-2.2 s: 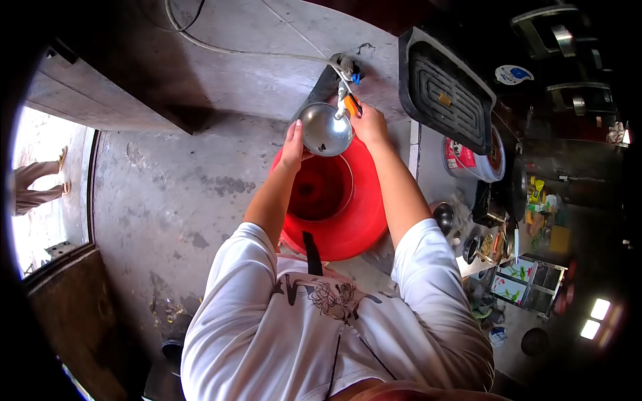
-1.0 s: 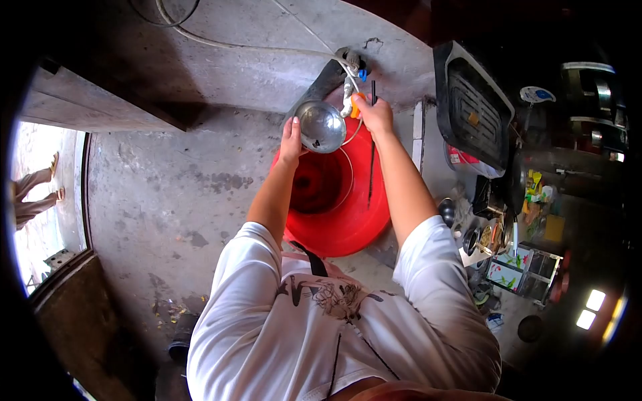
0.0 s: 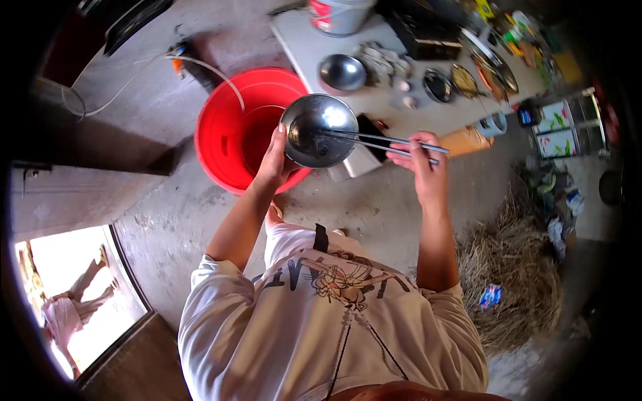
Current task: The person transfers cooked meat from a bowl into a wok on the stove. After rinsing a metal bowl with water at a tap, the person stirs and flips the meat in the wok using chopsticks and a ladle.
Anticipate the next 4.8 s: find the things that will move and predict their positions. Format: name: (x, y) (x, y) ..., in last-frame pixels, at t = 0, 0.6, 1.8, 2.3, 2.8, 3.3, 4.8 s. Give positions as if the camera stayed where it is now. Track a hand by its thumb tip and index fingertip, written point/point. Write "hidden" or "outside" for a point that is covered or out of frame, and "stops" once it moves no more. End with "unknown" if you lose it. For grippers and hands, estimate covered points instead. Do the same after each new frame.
steel bowl: (319, 131) (453, 140) outside outside outside outside (422, 128)
pair of long black chopsticks: (383, 142) (513, 176) outside outside outside outside (475, 0)
left hand: (281, 126)/(294, 123) (448, 125)/(441, 129) outside outside outside outside (422, 139)/(409, 142)
right hand: (415, 139)/(405, 138) (538, 178)/(524, 175) outside outside outside outside outside

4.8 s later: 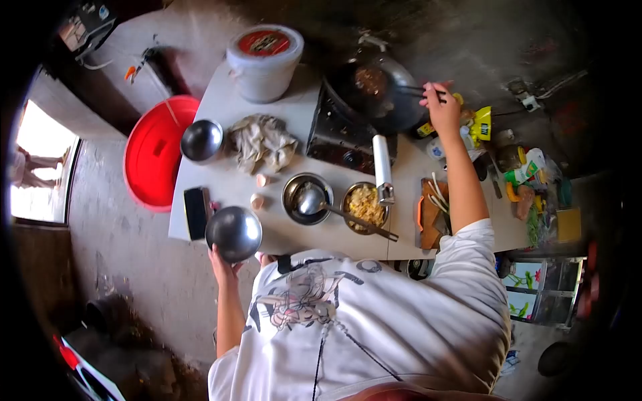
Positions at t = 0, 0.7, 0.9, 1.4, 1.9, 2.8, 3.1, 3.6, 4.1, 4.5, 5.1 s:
steel bowl: (234, 234) (234, 219) stops
pair of long black chopsticks: (416, 92) (399, 119) (403, 124) (421, 155) (427, 154) (433, 154) (387, 144) (148, 238) (85, 291) (91, 302) (172, 352)
eggshell half: (257, 202) (257, 202) (257, 202) (261, 189) (266, 176) (217, 171) (196, 169) (180, 355) (154, 362) (88, 358) hidden
eggshell half: (261, 180) (261, 180) (261, 180) (264, 178) (268, 174) (221, 165) (201, 161) (179, 357) (152, 363) (80, 360) hidden
left hand: (213, 243)/(217, 239) (228, 249)/(229, 253) (241, 222)/(239, 215) (260, 193)/(259, 182) (270, 172)/(270, 171) (284, 173)/(285, 173) (204, 181)/(199, 158) (181, 360)/(176, 355) (154, 366)/(151, 363) (96, 361)/(99, 360) (168, 330)/(169, 331)
right hand: (429, 86)/(426, 87) (408, 111)/(404, 111) (422, 118)/(415, 114) (446, 163)/(439, 157) (450, 163)/(443, 157) (473, 195)/(463, 179) (441, 187)/(426, 165) (177, 242)/(167, 237) (83, 297)/(85, 292) (89, 311)/(90, 306) (207, 374)/(195, 364)

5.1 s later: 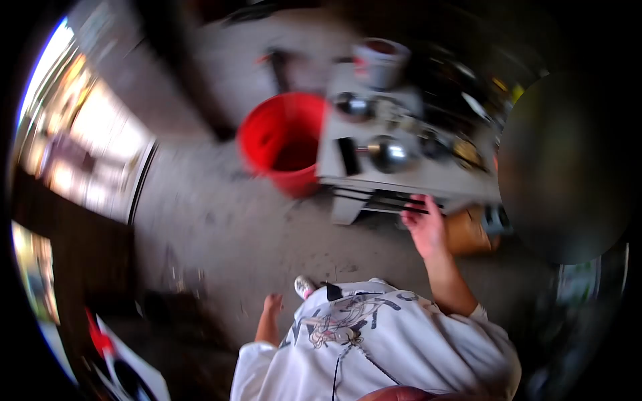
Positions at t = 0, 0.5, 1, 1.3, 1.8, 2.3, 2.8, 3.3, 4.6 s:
pair of long black chopsticks: (386, 202) (505, 194) (520, 139) (513, 104) (471, 60) (484, 74) (475, 65) (479, 65) (465, 63)
left hand: (281, 295)/(281, 298) (346, 242)/(345, 245) (358, 199)/(354, 203) (350, 201)/(347, 205) (362, 244)/(359, 249) (366, 248)/(364, 253) (370, 247)/(368, 253) (371, 251)/(370, 257) (373, 253)/(372, 259)
right hand: (432, 197)/(416, 199) (531, 217)/(525, 212) (544, 169)/(535, 159) (535, 119)/(531, 118) (471, 54)/(468, 59) (483, 69)/(480, 73) (473, 59)/(472, 63) (478, 57)/(475, 62) (463, 60)/(461, 63)

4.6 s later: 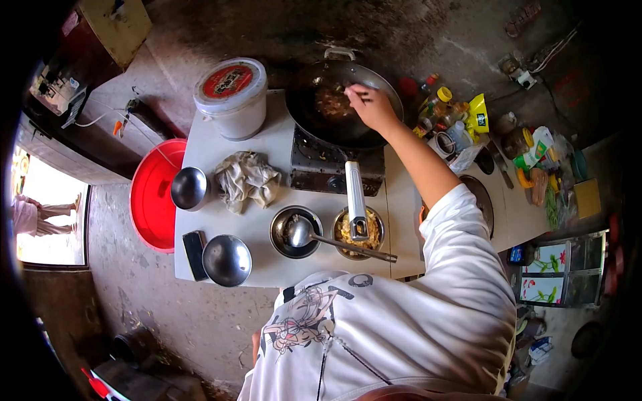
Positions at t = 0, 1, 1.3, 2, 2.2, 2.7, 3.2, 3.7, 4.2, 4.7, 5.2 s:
pair of long black chopsticks: (357, 95) (387, 102) (380, 102) (387, 91) (398, 78) (398, 119) (417, 104) (387, 84) (399, 95) (403, 89) (366, 79)
right hand: (350, 91)/(349, 95) (384, 96)/(382, 101) (375, 96)/(375, 99) (386, 82)/(386, 88) (411, 58)/(404, 69) (404, 108)/(397, 113) (423, 89)/(417, 97) (394, 69)/(389, 78) (409, 80)/(404, 88) (411, 73)/(406, 83) (361, 69)/(362, 80)

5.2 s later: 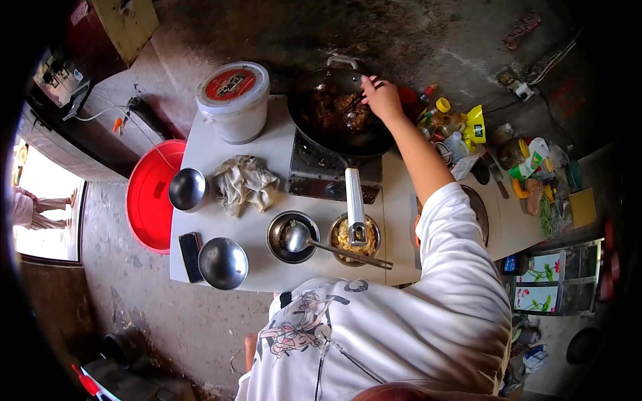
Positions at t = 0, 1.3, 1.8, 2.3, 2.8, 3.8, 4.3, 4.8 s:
pair of long black chopsticks: (368, 88) (383, 105) (412, 104) (396, 100) (383, 105) (393, 115) (398, 99) (411, 103)
right hand: (364, 78)/(364, 89) (378, 98)/(375, 102) (428, 92)/(417, 99) (400, 88)/(394, 95) (385, 95)/(379, 103) (390, 104)/(385, 112) (401, 83)/(396, 92) (413, 88)/(407, 96)

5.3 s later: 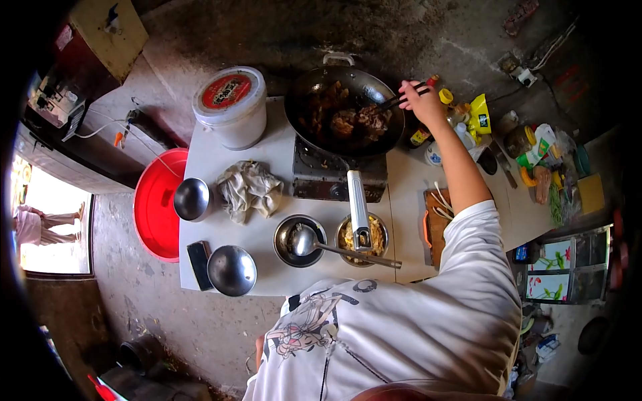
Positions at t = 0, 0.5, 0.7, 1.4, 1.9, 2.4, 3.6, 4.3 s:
pair of long black chopsticks: (398, 99) (402, 102) (400, 103) (371, 101) (383, 96) (394, 86) (411, 128) (405, 127)
right hand: (404, 84)/(399, 92) (408, 85)/(403, 98) (401, 87)/(398, 99) (369, 91)/(369, 95) (388, 81)/(386, 92) (398, 71)/(393, 78) (414, 113)/(408, 122) (408, 119)/(404, 119)

